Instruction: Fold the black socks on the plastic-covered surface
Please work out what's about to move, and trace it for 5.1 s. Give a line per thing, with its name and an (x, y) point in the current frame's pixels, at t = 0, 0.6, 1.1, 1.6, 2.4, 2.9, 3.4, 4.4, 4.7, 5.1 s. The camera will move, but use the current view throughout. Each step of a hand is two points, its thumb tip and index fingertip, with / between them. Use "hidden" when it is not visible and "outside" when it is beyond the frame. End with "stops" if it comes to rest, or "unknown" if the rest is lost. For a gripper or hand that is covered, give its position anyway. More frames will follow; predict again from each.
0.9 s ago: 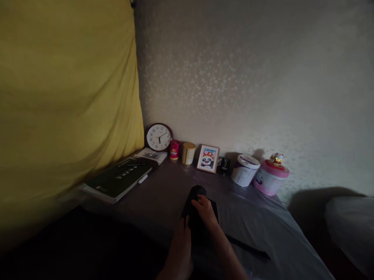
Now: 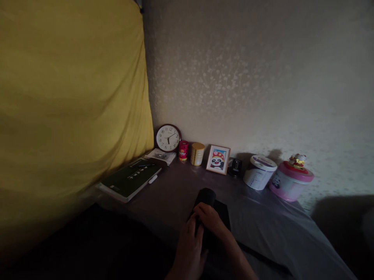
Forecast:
left hand: (201, 249)/(204, 224) (198, 251)/(200, 219) (194, 251)/(200, 217) (199, 245)/(203, 212) (196, 254)/(201, 219) (195, 253)/(196, 217) (196, 254)/(206, 226) (193, 253)/(201, 222) (197, 252)/(201, 221) (196, 253)/(198, 220)
right hand: (198, 207)/(195, 215) (205, 193)/(200, 194) (229, 213)/(225, 210) (239, 221)/(234, 220) (211, 208)/(211, 204) (199, 208)/(198, 209) (199, 209)/(196, 218) (223, 194)/(219, 195) (234, 216)/(228, 218) (221, 221)/(222, 215)

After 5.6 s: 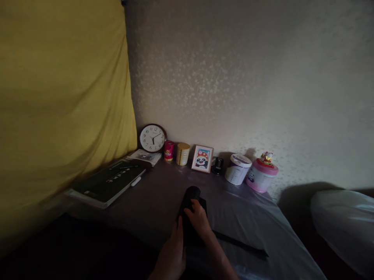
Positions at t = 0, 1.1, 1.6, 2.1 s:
right hand: (187, 209)/(188, 199) (183, 215)/(177, 215) (190, 191)/(184, 192) unknown

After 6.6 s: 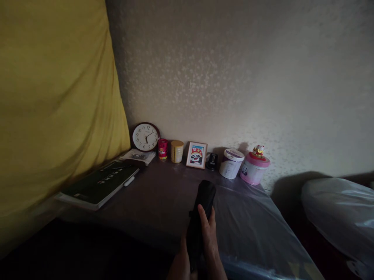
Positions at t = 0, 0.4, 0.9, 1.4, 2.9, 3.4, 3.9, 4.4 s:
black folding umbrella: (199, 222) (199, 224) (197, 225) (198, 227) (190, 214) (189, 215) (186, 217) (187, 221)
left hand: (201, 268)/(190, 226) (199, 265)/(192, 228) (196, 270)/(190, 229) (196, 271)/(190, 225) (182, 236)/(187, 211) (179, 241)/(186, 215) (177, 247)/(181, 217) (172, 248)/(180, 218)
right hand: (201, 208)/(205, 201) (202, 209)/(202, 205) (201, 209)/(200, 207) (204, 210)/(201, 209) (197, 212)/(197, 211) (187, 208)/(187, 207) (195, 196)/(194, 197) (186, 209)/(181, 202)

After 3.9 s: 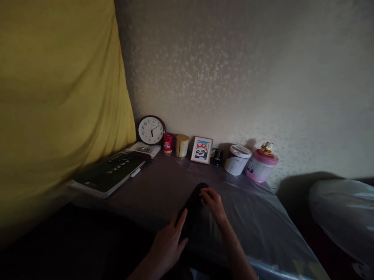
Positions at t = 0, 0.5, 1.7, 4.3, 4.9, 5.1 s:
black folding umbrella: (192, 210) (192, 214) (188, 205) (193, 196) (197, 203) (196, 203)
left hand: (183, 238)/(187, 210) (178, 238)/(186, 211) (169, 221)/(171, 202) (183, 218)/(184, 212) (181, 233)/(181, 208) unknown
right hand: (201, 191)/(200, 191) (192, 203)/(187, 195) (225, 211)/(221, 208) (214, 214)/(213, 213) (230, 223)/(235, 229) (232, 224)/(237, 229)

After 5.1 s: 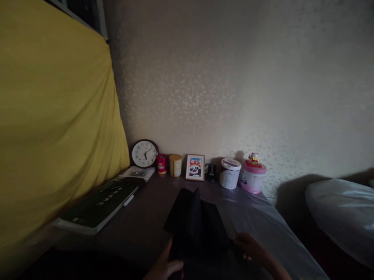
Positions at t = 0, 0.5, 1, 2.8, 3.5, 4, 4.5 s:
black folding umbrella: (192, 226) (202, 231) (200, 232) (200, 231) (203, 233) (201, 232) (197, 230)
right hand: (232, 243)/(237, 249) (224, 219)/(216, 209) (201, 208)/(193, 208) (196, 199)/(194, 202) (226, 224)/(224, 226) (211, 215)/(210, 213) (189, 211)/(192, 204)

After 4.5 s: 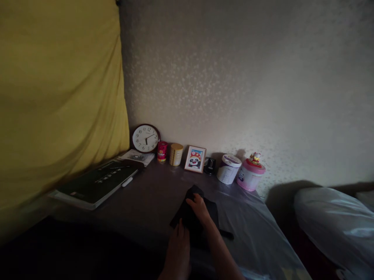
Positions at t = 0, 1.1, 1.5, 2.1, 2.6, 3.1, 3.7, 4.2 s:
left hand: (181, 248)/(186, 227) (187, 247)/(194, 221) (182, 235)/(190, 217) (183, 242)/(190, 217) (183, 241)/(187, 214) (183, 245)/(188, 215) (186, 241)/(190, 215) (183, 240)/(184, 228)
right hand: (187, 199)/(190, 193) (185, 208)/(179, 210) (187, 198)/(183, 200) (204, 189)/(201, 190) (219, 210)/(215, 214) (211, 201)/(209, 205) (191, 192)/(191, 192) (188, 197)/(185, 196)

